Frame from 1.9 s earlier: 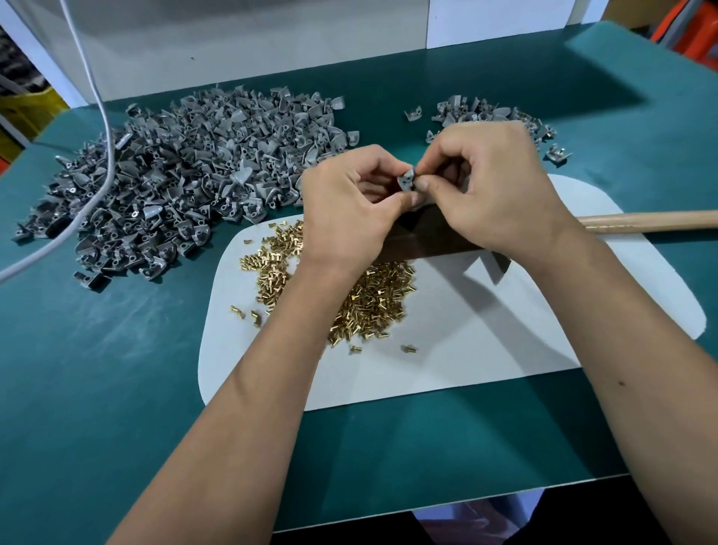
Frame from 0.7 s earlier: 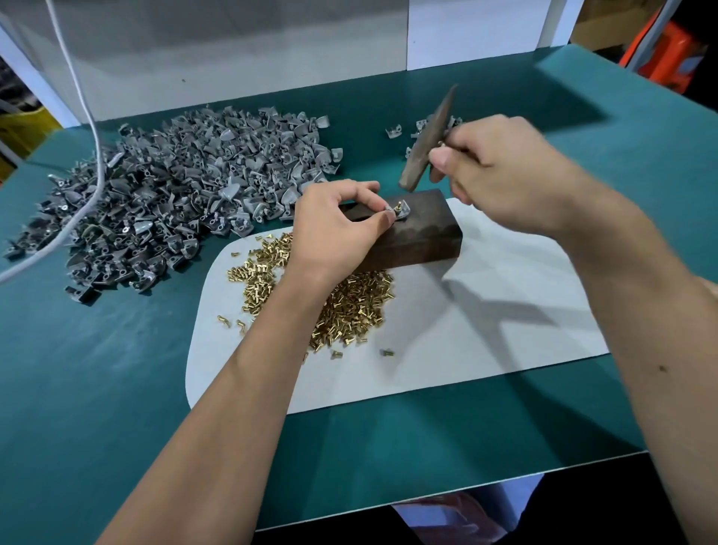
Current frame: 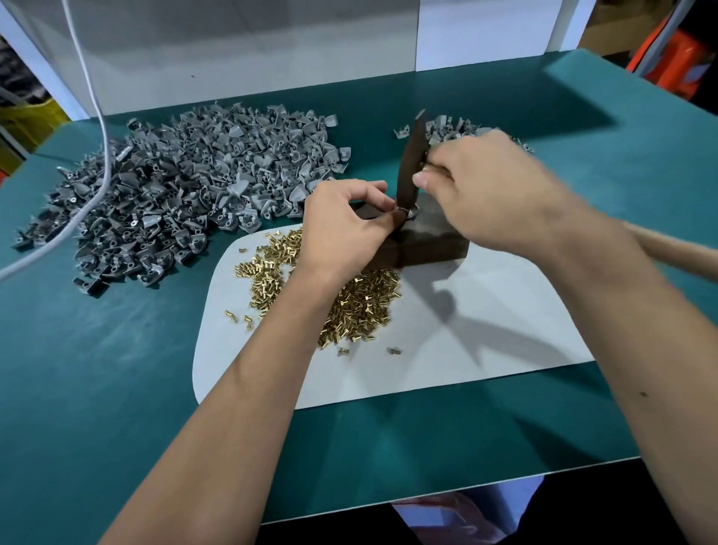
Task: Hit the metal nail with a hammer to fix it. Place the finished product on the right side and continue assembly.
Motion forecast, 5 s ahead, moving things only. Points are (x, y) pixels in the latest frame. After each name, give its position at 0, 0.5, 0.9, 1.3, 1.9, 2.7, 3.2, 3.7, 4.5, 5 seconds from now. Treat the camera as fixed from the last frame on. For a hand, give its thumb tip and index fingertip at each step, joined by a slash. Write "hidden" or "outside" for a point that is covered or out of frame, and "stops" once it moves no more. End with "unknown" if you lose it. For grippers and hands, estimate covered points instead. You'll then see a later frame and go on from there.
hammer with wooden handle: (413, 161) (439, 112) (419, 157) (428, 137) (431, 155) (579, 235) stops
small grey plastic part: (409, 211) (411, 205) (408, 211) (408, 210) (410, 209) (409, 196) (435, 174) hidden hidden hidden
left hand: (400, 218)/(398, 211) (402, 215)/(400, 210) (398, 218)/(398, 213) (397, 218)/(397, 210) (400, 217)/(402, 209) (398, 199)/(403, 205) (375, 183)/(375, 194) (287, 172)/(294, 180) (222, 232)/(233, 209) (243, 224)/(235, 214)
right hand: (417, 172)/(444, 193) (432, 140)/(445, 156) (423, 171)/(443, 190) (435, 145)/(447, 164) (435, 165)/(456, 182) (457, 201)/(442, 179) (427, 182)/(433, 172) (393, 181)/(381, 172) (246, 246)/(245, 241) (290, 212)/(269, 215)

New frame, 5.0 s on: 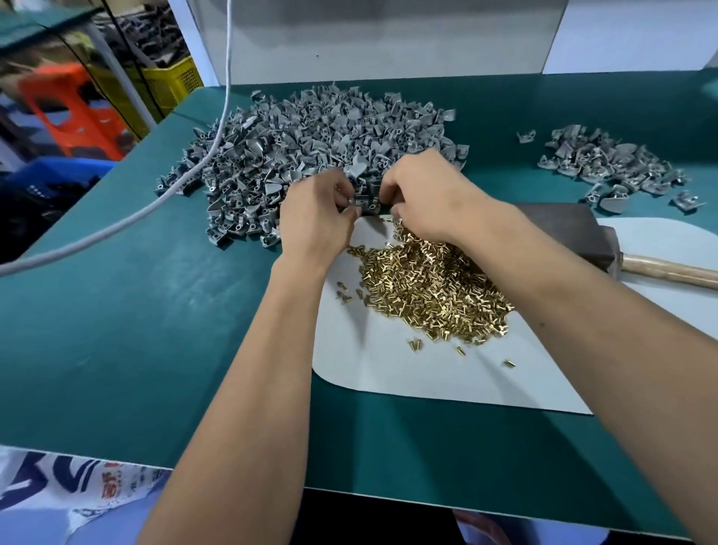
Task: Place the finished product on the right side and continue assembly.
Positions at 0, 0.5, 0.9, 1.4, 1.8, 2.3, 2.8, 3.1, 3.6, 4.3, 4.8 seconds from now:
small grey plastic part: hidden hidden hidden (388, 163) (517, 168) (535, 184) (543, 193) (551, 197) (548, 199) (540, 191) (549, 184)
left hand: (355, 207)/(350, 196) (343, 209)/(354, 194) (334, 201)/(339, 200) (384, 167)/(377, 157) (518, 171)/(512, 158) (524, 190)/(529, 166) (534, 207)/(537, 184) (539, 214)/(543, 192) (537, 214)/(542, 192) (527, 180)/(539, 193) (537, 204)/(535, 188)
right hand: (406, 204)/(383, 203) (376, 236)/(377, 243) (387, 234)/(387, 245) (477, 196)/(481, 185) (563, 175)/(569, 161) (558, 186)/(589, 169) (552, 200)/(585, 182) (555, 206)/(581, 185) (552, 209)/(576, 184) (564, 187)/(560, 187) (570, 182)/(561, 183)

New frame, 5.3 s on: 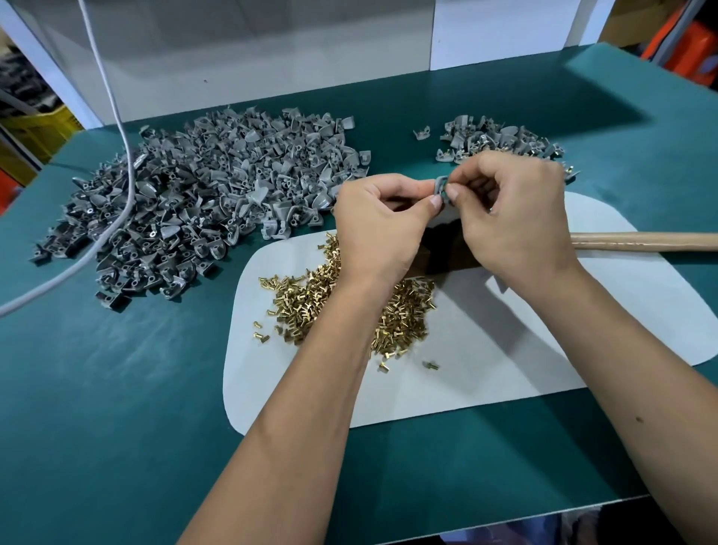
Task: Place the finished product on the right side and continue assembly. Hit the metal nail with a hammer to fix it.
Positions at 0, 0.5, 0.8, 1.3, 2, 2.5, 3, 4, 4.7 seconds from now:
hammer with wooden handle: (617, 240) (617, 240) (617, 240) (546, 215) (468, 163) (491, 88) (464, 161) (468, 142) (517, 226)
small grey plastic part: (441, 188) (433, 184) (435, 191) (438, 210) stops
small brass nail: hidden (442, 185) (440, 193) (437, 206) hidden hidden hidden hidden hidden
left hand: (438, 204)/(435, 191) (447, 207)/(428, 191) (438, 204)/(428, 181) (431, 215)/(428, 207) (425, 219)/(426, 214) (427, 215)/(426, 212) (426, 217)/(425, 215) (427, 216)/(423, 214) (427, 212)/(431, 218)
right hand: (453, 184)/(447, 183) (462, 172)/(445, 182) (500, 176)/(499, 189) (549, 229)/(560, 223) (470, 173)/(502, 204) (484, 117)/(498, 150) (466, 167)/(499, 193) (481, 141)/(514, 173) (533, 242)/(542, 237)

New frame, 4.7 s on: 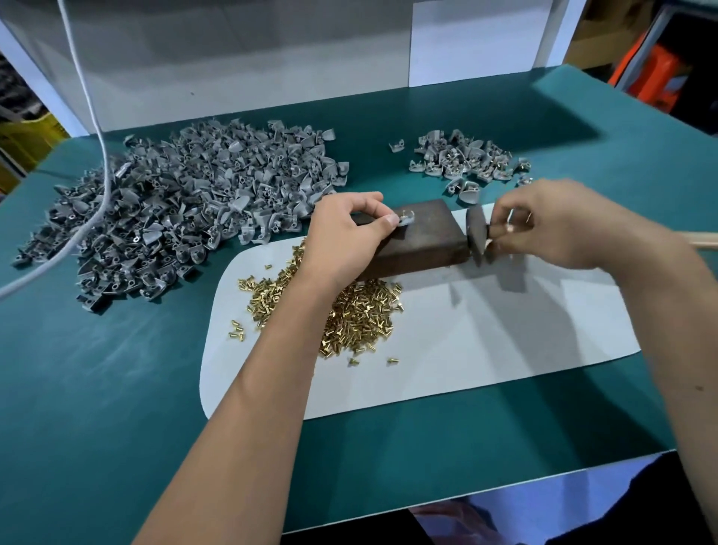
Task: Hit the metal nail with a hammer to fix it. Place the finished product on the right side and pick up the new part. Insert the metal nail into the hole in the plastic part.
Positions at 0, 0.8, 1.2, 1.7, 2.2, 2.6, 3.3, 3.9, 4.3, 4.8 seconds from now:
hammer with wooden handle: (480, 233) (545, 242) stops
small grey plastic part: (405, 218) (447, 181) hidden hidden hidden hidden hidden hidden hidden hidden
small grey plastic part: hidden hidden hidden hidden (184, 208) (185, 202) (187, 193) (336, 176) (380, 194) (381, 196)
left hand: (395, 220)/(398, 225) (349, 184)/(351, 199) (271, 240)/(280, 216) (231, 215)/(233, 207) (186, 210)/(186, 197) (202, 191)/(193, 190) (202, 206)/(193, 196) (340, 198)/(335, 176) (378, 215)/(375, 190) (381, 218)/(377, 196)
right hand: (492, 247)/(499, 242) (438, 192)/(442, 178) (423, 167)/(419, 163) (285, 267)/(280, 267) (264, 274)/(251, 276) (281, 276)/(283, 281) (262, 278)/(261, 288) (372, 182)/(365, 179) (403, 185)/(393, 182) (396, 194)/(399, 179)

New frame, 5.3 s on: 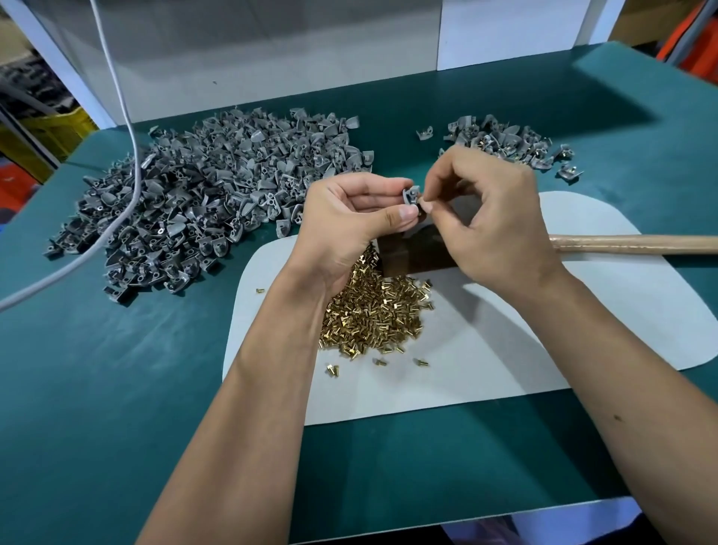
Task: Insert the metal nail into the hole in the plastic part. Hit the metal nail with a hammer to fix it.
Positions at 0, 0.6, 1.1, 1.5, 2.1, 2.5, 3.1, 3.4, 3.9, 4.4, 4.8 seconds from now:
hammer with wooden handle: (606, 244) (606, 244) (606, 244) (606, 244) (606, 244) (606, 244) (606, 244) (606, 244) (606, 244) (606, 244) (527, 242)
small grey plastic part: (411, 196) (414, 193) (410, 188) (429, 182) (428, 192) (421, 188) (419, 192) (422, 182) (421, 189) (428, 198) (437, 216)
small brass nail: (418, 205) hidden hidden hidden (433, 191) (428, 188) hidden hidden hidden (435, 197) (435, 212)
left hand: (412, 222)/(405, 193) (417, 219)/(406, 193) (403, 202)/(407, 193) (422, 206)/(415, 188) (425, 204)/(424, 199) (416, 202)/(417, 194) (408, 192)/(411, 179) (422, 210)/(420, 181) (419, 214)/(419, 192) (425, 215)/(423, 197) (423, 222)/(426, 211)
right hand: (432, 201)/(431, 196) (437, 200)/(435, 195) (427, 187)/(425, 183) (446, 180)/(443, 180) (442, 190)/(440, 191) (440, 184)/(429, 181) (436, 184)/(436, 186) (440, 181)/(437, 183) (438, 191)/(435, 194) (447, 184)/(442, 188) (530, 257)/(530, 244)

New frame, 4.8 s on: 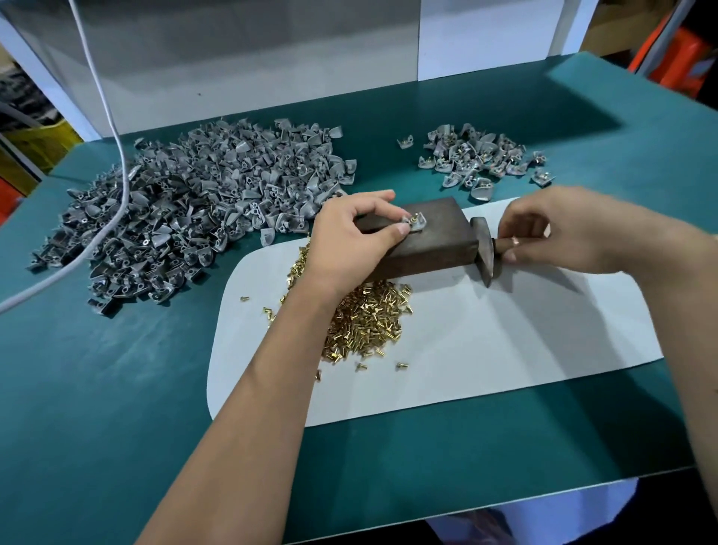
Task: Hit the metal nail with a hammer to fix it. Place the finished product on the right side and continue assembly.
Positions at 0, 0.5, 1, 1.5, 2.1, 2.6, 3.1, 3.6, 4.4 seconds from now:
hammer with wooden handle: (499, 246) (469, 141) (432, 177) (455, 133) (470, 113) (432, 176) (457, 163) (491, 254) (553, 251)
left hand: (403, 229)/(405, 217) (407, 227)/(405, 224) (404, 231)/(402, 227) (405, 229)/(403, 225) (406, 228)/(402, 225) (405, 231)/(401, 227) (403, 229)/(403, 227) (407, 225)/(412, 228) (291, 230)/(291, 220)
right hand: (507, 260)/(506, 247) (474, 157)/(474, 181) (436, 177)/(457, 200) (449, 155)/(462, 177) (465, 137)/(479, 162) (437, 186)/(456, 203) (458, 180)/(485, 197) (504, 253)/(499, 249) (440, 177)/(483, 187)

